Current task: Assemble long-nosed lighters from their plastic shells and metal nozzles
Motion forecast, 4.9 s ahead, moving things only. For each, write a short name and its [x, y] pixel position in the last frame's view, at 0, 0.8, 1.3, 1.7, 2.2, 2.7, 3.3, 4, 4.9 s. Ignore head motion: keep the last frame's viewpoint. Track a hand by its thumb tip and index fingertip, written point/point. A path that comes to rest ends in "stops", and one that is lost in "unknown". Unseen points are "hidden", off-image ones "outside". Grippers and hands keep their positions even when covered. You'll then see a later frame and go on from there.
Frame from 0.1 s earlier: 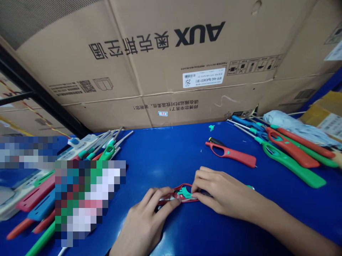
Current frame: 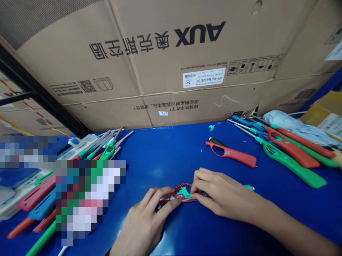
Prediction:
red lighter body with metal nozzle: [182, 194] [178, 191] [175, 192] [174, 191] [175, 191] [179, 192] [180, 196] [182, 202] [182, 202]
left hand: [163, 206]/[181, 198] [163, 205]/[179, 196] [161, 206]/[178, 196] [160, 205]/[176, 195] [160, 206]/[176, 188] [153, 210]/[178, 189] [197, 230]/[194, 188] [193, 228]/[193, 191] [181, 216]/[180, 184]
right hand: [194, 194]/[194, 197] [190, 194]/[189, 197] [188, 195]/[185, 197] [189, 195]/[186, 198] [193, 201]/[181, 194] [195, 179]/[184, 180] [202, 172]/[189, 175] [207, 156]/[201, 154] [220, 139]/[213, 139]

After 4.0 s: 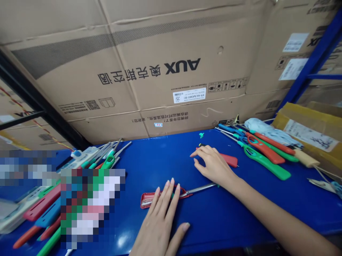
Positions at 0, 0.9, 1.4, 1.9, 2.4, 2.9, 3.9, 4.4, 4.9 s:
red lighter body with metal nozzle: [175, 194] [175, 194] [175, 194] [175, 194] [175, 194] [175, 194] [176, 199] [186, 191] [190, 193]
red lighter shell half: [221, 158] [221, 158] [221, 158] [221, 158] [214, 166] [215, 167] [215, 167] [216, 168] [199, 166]
black and yellow screwdriver: [206, 148] [206, 148] [206, 148] [206, 148] [206, 148] [206, 148] [210, 150] [214, 151] [214, 151]
left hand: [186, 222]/[184, 189] [176, 213]/[173, 184] [159, 218]/[165, 192] [159, 224]/[168, 198] [109, 170]/[111, 170] [100, 170]/[102, 168] [154, 207]/[163, 189] [167, 196]/[175, 183] [181, 173]/[179, 160]
right hand: [196, 159]/[191, 158] [206, 144]/[201, 145] [205, 156]/[201, 148] [203, 156]/[200, 151] [200, 159]/[198, 156] [209, 141]/[206, 141] [206, 152]/[203, 152] [205, 171]/[206, 162] [194, 159]/[193, 154]

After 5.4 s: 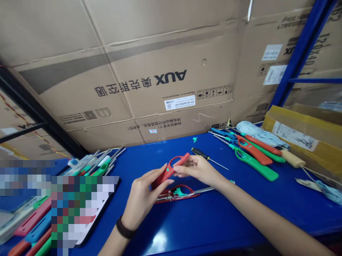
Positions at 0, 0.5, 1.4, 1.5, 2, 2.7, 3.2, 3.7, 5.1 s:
red lighter body with metal nozzle: [176, 195] [176, 195] [175, 198] [175, 197] [173, 199] [171, 199] [170, 199] [171, 199] [166, 190]
red lighter shell half: [168, 174] [166, 190] [171, 193] [171, 194] [170, 195] [167, 196] [166, 196] [167, 196] [165, 188]
left hand: [171, 181]/[169, 166] [165, 198]/[167, 182] [163, 202]/[166, 187] [161, 203]/[165, 189] [159, 206]/[164, 191] [158, 208]/[163, 193] [157, 206]/[164, 193] [161, 204]/[164, 193] [158, 198]/[162, 184]
right hand: [175, 167]/[175, 167] [187, 146]/[180, 157] [180, 192]/[173, 182] [180, 198]/[172, 186] [181, 202]/[171, 190] [177, 205]/[169, 192] [174, 202]/[165, 190] [175, 208]/[168, 187] [181, 190]/[171, 181]

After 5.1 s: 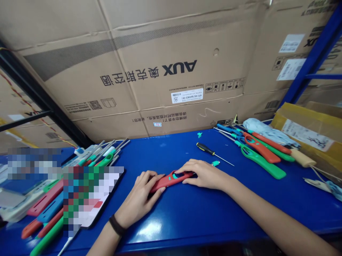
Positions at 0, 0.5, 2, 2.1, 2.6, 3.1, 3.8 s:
red lighter body with metal nozzle: [172, 181] [170, 179] [169, 180] [169, 180] [168, 177] [168, 179] [186, 192]
red lighter shell half: [169, 180] [168, 178] [167, 179] [167, 179] [166, 176] [167, 179] [185, 192]
left hand: [163, 189]/[166, 176] [162, 185]/[164, 176] [161, 187]/[165, 173] [162, 187]/[165, 174] [163, 186]/[164, 172] [162, 187]/[162, 182] [189, 195]/[186, 197]
right hand: [185, 183]/[176, 174] [193, 172]/[192, 171] [183, 174]/[185, 174] [183, 175]/[185, 174] [183, 172]/[179, 169] [181, 176]/[176, 173] [187, 174]/[191, 183]

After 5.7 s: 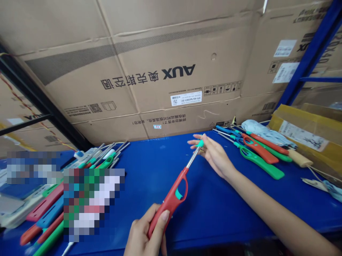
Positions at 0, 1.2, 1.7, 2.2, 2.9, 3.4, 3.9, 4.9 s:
red lighter body with metal nozzle: [173, 200] [176, 204] [175, 201] [179, 193] [154, 190] [167, 176] stops
red lighter shell half: [172, 202] [175, 207] [174, 203] [177, 195] [152, 191] [166, 177] stops
black and yellow screwdriver: [206, 151] [206, 151] [206, 151] [206, 151] [214, 147] [212, 131] [208, 132] [196, 144]
right hand: [202, 135]/[193, 137] [185, 168]/[175, 164] [184, 166]/[176, 164] [186, 160]/[177, 158] [214, 148]/[213, 147] [210, 134]/[210, 130] [206, 136]/[205, 132] [196, 147]/[194, 143]

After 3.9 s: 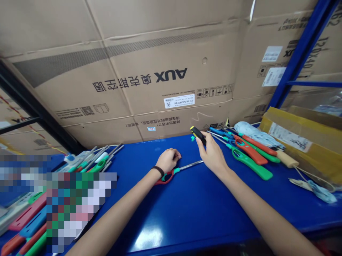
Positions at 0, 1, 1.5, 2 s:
black and yellow screwdriver: [199, 135] [188, 146] [187, 147] [179, 169]
left hand: [181, 158]/[180, 154] [133, 182]/[140, 185] [134, 183]/[148, 185] [137, 182]/[142, 185]
right hand: [198, 139]/[197, 134] [188, 150]/[186, 145] [187, 151]/[186, 146] [182, 171]/[174, 166]

